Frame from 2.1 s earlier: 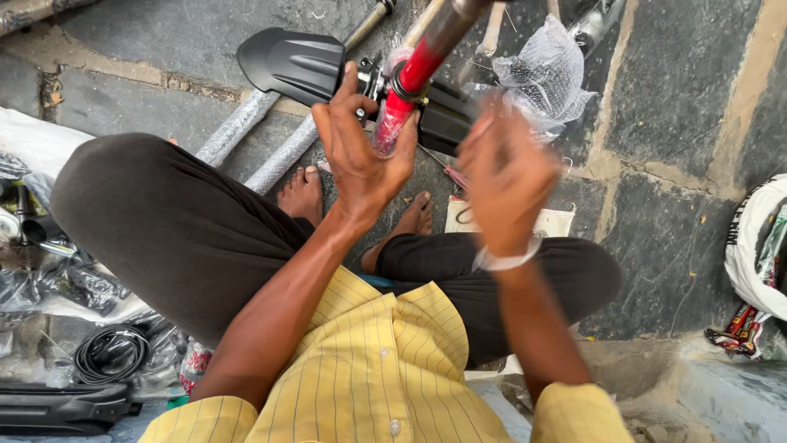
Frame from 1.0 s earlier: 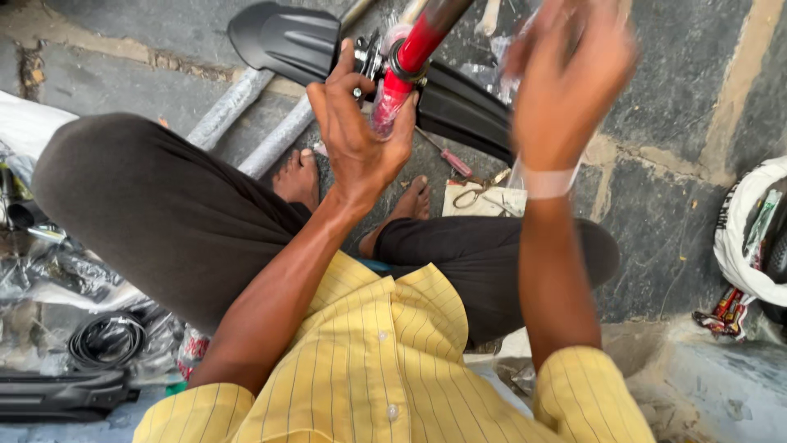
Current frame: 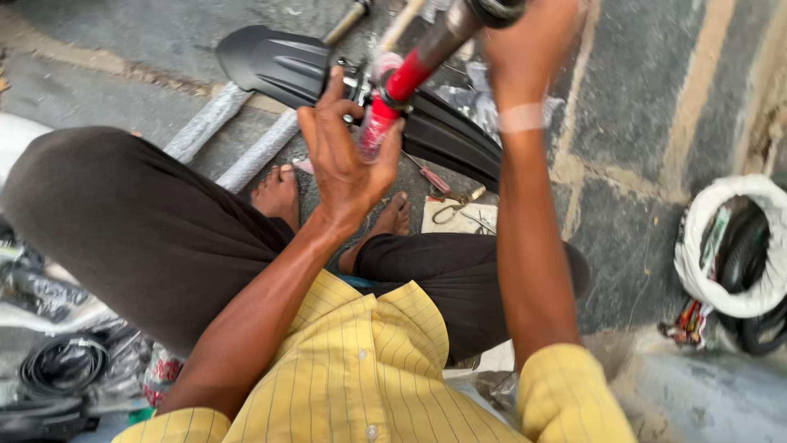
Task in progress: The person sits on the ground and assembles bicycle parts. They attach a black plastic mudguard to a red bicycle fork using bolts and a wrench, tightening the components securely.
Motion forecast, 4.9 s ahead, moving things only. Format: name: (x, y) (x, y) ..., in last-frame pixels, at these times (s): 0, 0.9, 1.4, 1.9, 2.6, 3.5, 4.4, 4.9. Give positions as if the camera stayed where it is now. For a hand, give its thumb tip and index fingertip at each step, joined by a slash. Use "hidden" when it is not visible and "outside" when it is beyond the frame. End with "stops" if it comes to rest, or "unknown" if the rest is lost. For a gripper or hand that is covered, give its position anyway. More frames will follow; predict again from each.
small silver wrench: hidden hidden (431, 138) (417, 117) (430, 130) hidden hidden (427, 121)

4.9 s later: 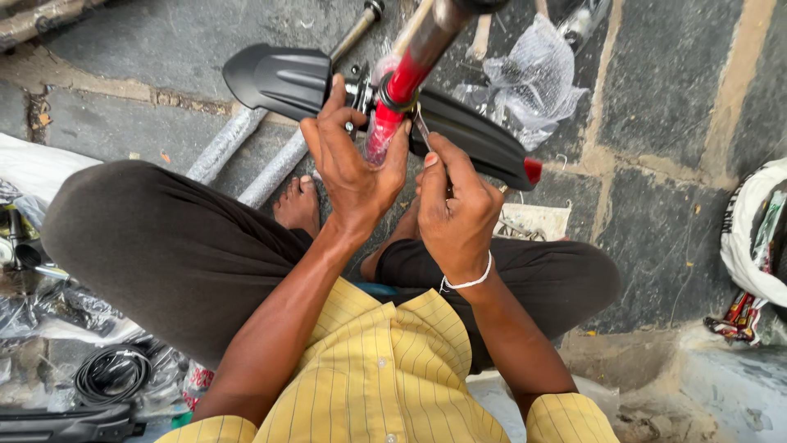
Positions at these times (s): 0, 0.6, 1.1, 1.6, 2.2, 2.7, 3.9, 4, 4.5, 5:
small silver wrench: (423, 130) (453, 116) (478, 89) (462, 121) (406, 134) hidden hidden hidden (418, 138) (419, 142)
right hand: (445, 152)/(442, 134) (479, 127)/(470, 118) (466, 67)/(467, 45) (488, 139)/(483, 117) (411, 174)/(417, 145) (518, 38)/(508, 44) (521, 19)/(508, 22) (506, 106)/(483, 116) (431, 158)/(437, 129) (517, 60)/(501, 69)

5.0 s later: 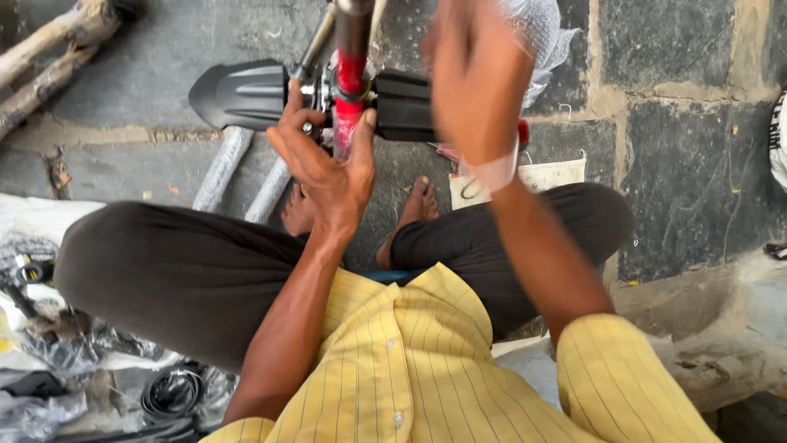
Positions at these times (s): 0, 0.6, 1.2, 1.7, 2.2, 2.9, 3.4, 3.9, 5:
red bicycle fork with black mudguard: (349, 101) (345, 100) (354, 103) (357, 106) (334, 109) (328, 112) (340, 105) (343, 110) (346, 117)
small silver wrench: (379, 120) (382, 125) (397, 117) (410, 110) (389, 132) (372, 133) (365, 131) hidden hidden
left hand: (371, 119)/(324, 120) (366, 117)/(318, 117) (372, 116)/(326, 118) (374, 119)/(333, 120) (350, 142)/(298, 135) (266, 105)/(283, 103) (291, 105)/(299, 98) (295, 108)/(302, 104) (294, 109)/(301, 105)
right hand: (453, 14)/(442, 27) (388, 167)/(390, 141) (474, 3)/(466, 20) (424, 132)/(424, 104) (400, 154)/(396, 136) (388, 161)/(386, 139) (370, 153)/(375, 122) outside unknown

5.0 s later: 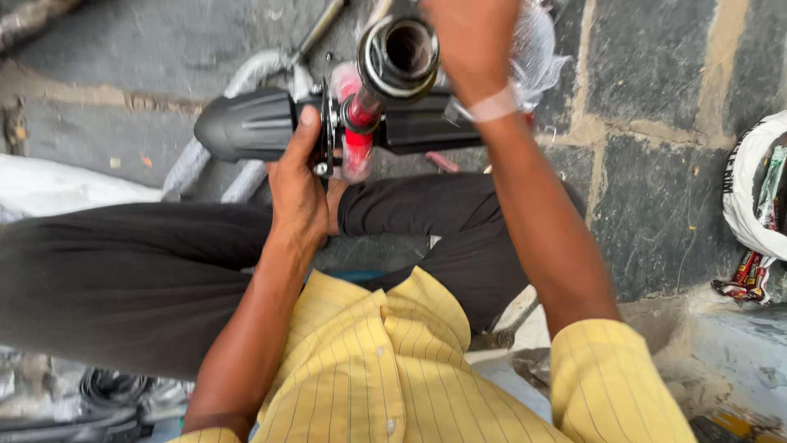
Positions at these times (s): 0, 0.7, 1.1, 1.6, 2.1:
red bicycle fork with black mudguard: (360, 122) (365, 121) (372, 120) (380, 113) (367, 108)
small silver wrench: hidden (390, 155) (397, 151) (400, 144) (404, 136)
left hand: (310, 108)/(315, 103) (315, 109)/(318, 103) (320, 110)/(323, 106) (331, 108)/(344, 108) (318, 103)/(335, 100)

